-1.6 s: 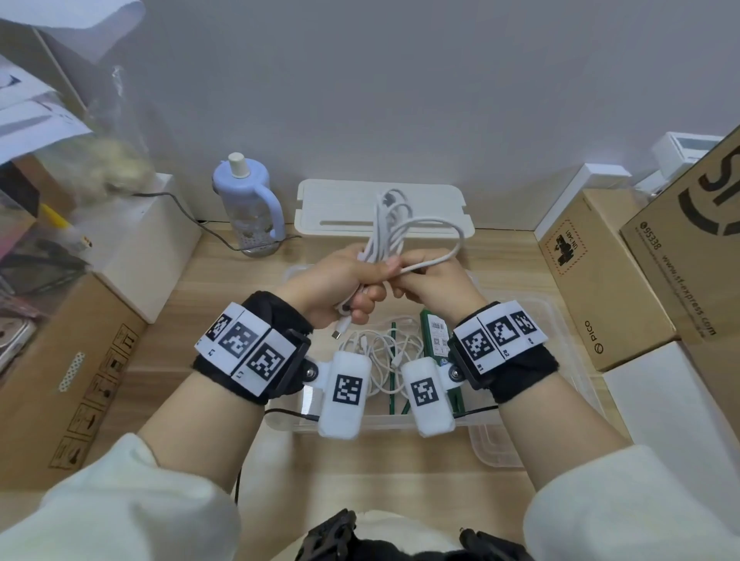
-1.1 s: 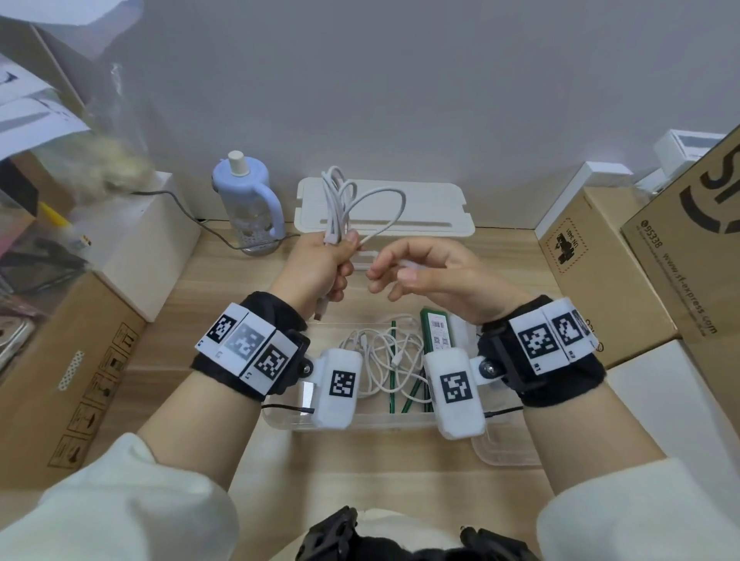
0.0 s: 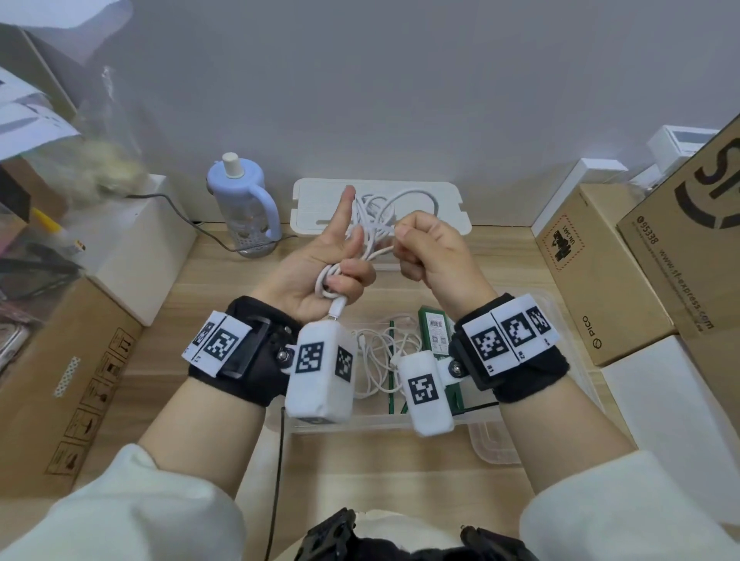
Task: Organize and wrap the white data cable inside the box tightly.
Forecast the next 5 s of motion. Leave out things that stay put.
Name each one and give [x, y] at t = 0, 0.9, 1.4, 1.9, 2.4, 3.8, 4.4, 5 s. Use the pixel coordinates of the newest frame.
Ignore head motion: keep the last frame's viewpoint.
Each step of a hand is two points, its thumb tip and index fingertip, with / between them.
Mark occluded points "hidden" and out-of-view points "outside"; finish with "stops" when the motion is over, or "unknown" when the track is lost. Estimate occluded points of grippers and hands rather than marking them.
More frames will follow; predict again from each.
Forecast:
white data cable with strap: [362, 241] [367, 237] [375, 230] [377, 226] [379, 231] [354, 220] [360, 214] [389, 232]
left hand: [375, 225]/[366, 183] [364, 220]/[375, 237] [368, 215]/[383, 231] [370, 211]/[385, 227] [373, 215]/[386, 233] [381, 230]/[363, 238] [363, 220]/[367, 240] [400, 242]/[407, 245]
right hand: [396, 228]/[402, 241] [445, 203]/[406, 205] [400, 212]/[398, 216] [401, 209]/[401, 214] [398, 218]/[397, 221] [410, 217]/[421, 235] [410, 199]/[426, 215] [402, 226]/[419, 229]

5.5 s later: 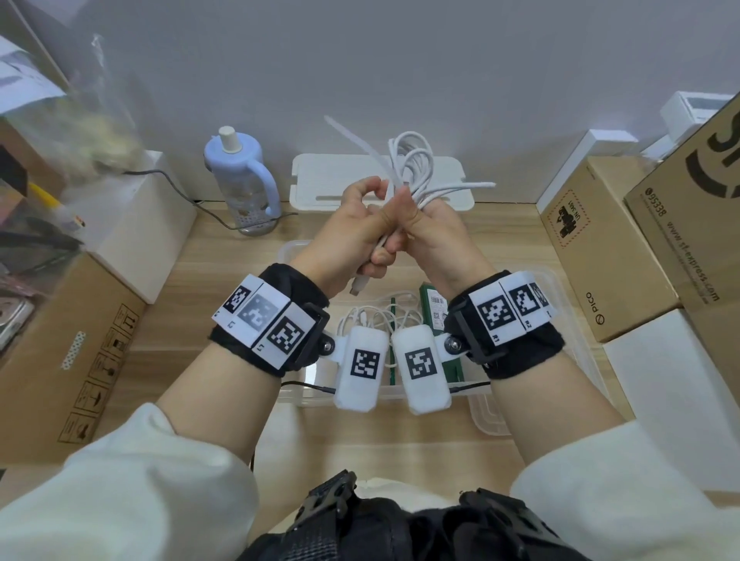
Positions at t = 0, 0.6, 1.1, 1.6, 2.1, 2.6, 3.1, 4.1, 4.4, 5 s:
white data cable with strap: [404, 191] [425, 194] [377, 197] [385, 199] [375, 221] [365, 210] [366, 205] [391, 197] [390, 193] [385, 198]
left hand: [403, 195]/[390, 187] [418, 224]/[412, 252] [383, 207]/[377, 228] [388, 210]/[383, 223] [372, 210]/[394, 247] [373, 211]/[358, 204] [362, 192]/[381, 186] [388, 207]/[393, 193] [402, 214]/[409, 199] [403, 221]/[385, 204]
right hand: [393, 189]/[366, 224] [392, 183]/[391, 203] [379, 237]/[382, 246] [387, 228]/[392, 246] [394, 228]/[415, 236] [400, 201]/[378, 233] [396, 187]/[372, 193] [402, 187]/[414, 188] [400, 191]/[410, 190] [399, 201]/[399, 201]

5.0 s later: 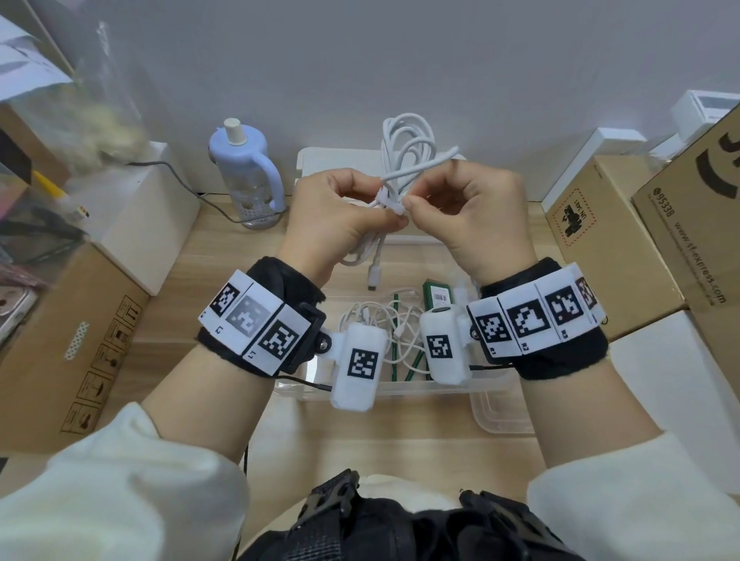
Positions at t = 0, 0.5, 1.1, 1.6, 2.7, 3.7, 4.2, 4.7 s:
white data cable with strap: [392, 193] [405, 177] [416, 189] [403, 194] [398, 206] [416, 206] [420, 208] [425, 231]
left hand: [410, 216]/[393, 199] [415, 203]/[408, 183] [421, 226]/[409, 175] [413, 217]/[423, 177] [406, 233]/[414, 197] [419, 234]/[399, 199] [400, 213]/[402, 217] [386, 230]/[393, 233]
right hand: [406, 196]/[406, 196] [394, 181]/[417, 191] [408, 190]/[436, 199] [417, 198]/[421, 194] [403, 207]/[393, 201] [420, 212]/[428, 170] [406, 215]/[434, 182] [409, 220]/[432, 191]

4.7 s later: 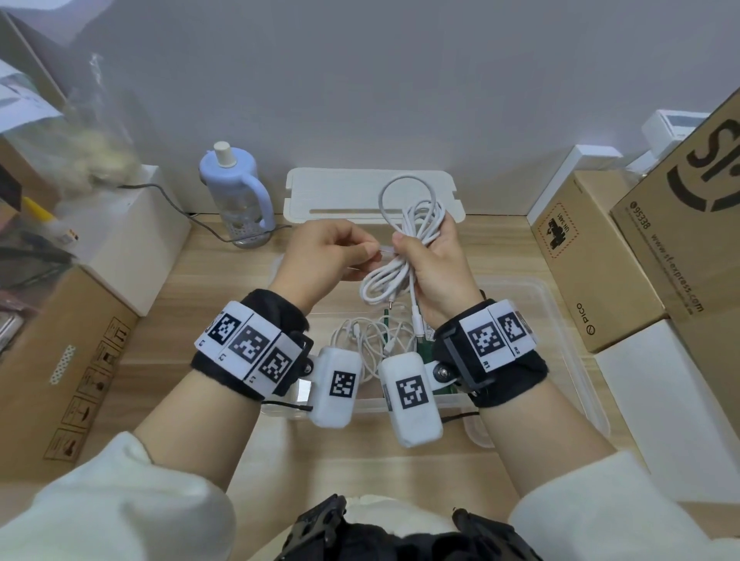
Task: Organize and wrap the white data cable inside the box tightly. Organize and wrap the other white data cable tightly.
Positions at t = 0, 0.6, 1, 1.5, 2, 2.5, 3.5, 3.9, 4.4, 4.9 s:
white data cable with strap: [407, 249] [385, 296] [300, 318] [301, 345] stops
white data cable: [369, 340] [369, 340] [340, 336] [319, 334] [311, 301] [336, 297] [346, 301] [341, 301] [329, 301] [326, 291]
left hand: [370, 248]/[377, 251] [312, 257]/[301, 233] [293, 293]/[289, 272] [299, 287]/[291, 269] [300, 284]/[296, 266] [333, 278]/[341, 279] [386, 303]/[400, 300] [398, 290]/[405, 277] [339, 238]/[367, 268] [235, 203]/[265, 174]
right hand: [393, 238]/[415, 210] [374, 297]/[380, 277] [299, 326]/[306, 329] [343, 339]/[350, 345] [368, 285]/[355, 281] [458, 208]/[458, 196] [418, 264]/[423, 192] [398, 253]/[416, 202] [411, 239]/[414, 239] [409, 260]/[407, 280]

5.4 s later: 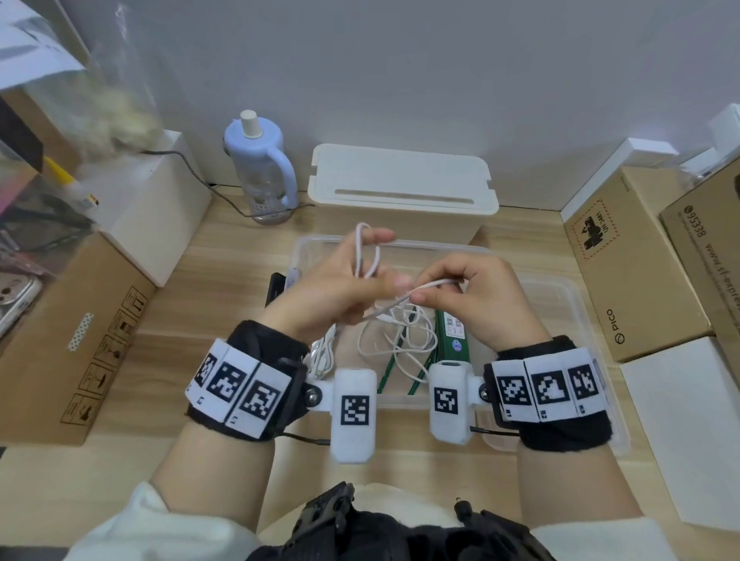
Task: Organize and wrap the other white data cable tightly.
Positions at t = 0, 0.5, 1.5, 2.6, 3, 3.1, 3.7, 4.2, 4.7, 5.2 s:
white data cable: [393, 310] [392, 288] [358, 277] [297, 269] [391, 288] [403, 301] [370, 262] [331, 264] [403, 294] [350, 242]
left hand: [411, 284]/[403, 239] [381, 224]/[420, 205] [361, 231]/[372, 202] [280, 199]/[250, 166] [428, 324]/[431, 257] [431, 327]/[444, 288] [383, 213]/[339, 171] [362, 224]/[353, 168] [434, 324]/[464, 287] [379, 222]/[355, 178]
right hand: [402, 296]/[411, 288] [433, 258]/[424, 281] [370, 279]/[376, 280] [400, 297]/[393, 310] [388, 264]/[400, 255] [396, 266]/[414, 242] [377, 288]/[383, 310] [419, 301]/[437, 317] [422, 241]/[437, 231] [405, 267]/[386, 283]

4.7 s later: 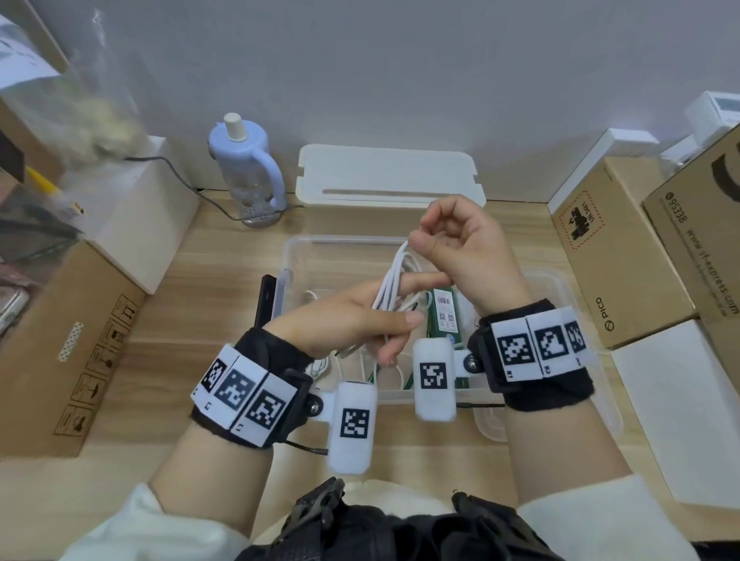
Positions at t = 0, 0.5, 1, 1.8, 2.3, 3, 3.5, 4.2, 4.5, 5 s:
white data cable: [392, 289] [337, 240] [324, 262] [366, 280] [338, 246] [318, 244] [372, 289] [336, 248] [318, 243] [368, 279]
left hand: [423, 318]/[452, 280] [365, 219]/[340, 177] [364, 225]/[366, 167] [401, 298]/[438, 301] [368, 225]/[360, 190] [340, 209]/[287, 156] [418, 332]/[411, 265] [372, 224]/[334, 175] [337, 211]/[295, 163] [403, 324]/[416, 252]
right hand: [409, 237]/[423, 225] [393, 263]/[375, 279] [381, 311]/[395, 328] [418, 263]/[443, 249] [369, 271]/[358, 254] [362, 332]/[370, 344] [398, 251]/[413, 213] [369, 265]/[341, 264] [352, 308]/[355, 310] [402, 261]/[417, 234]

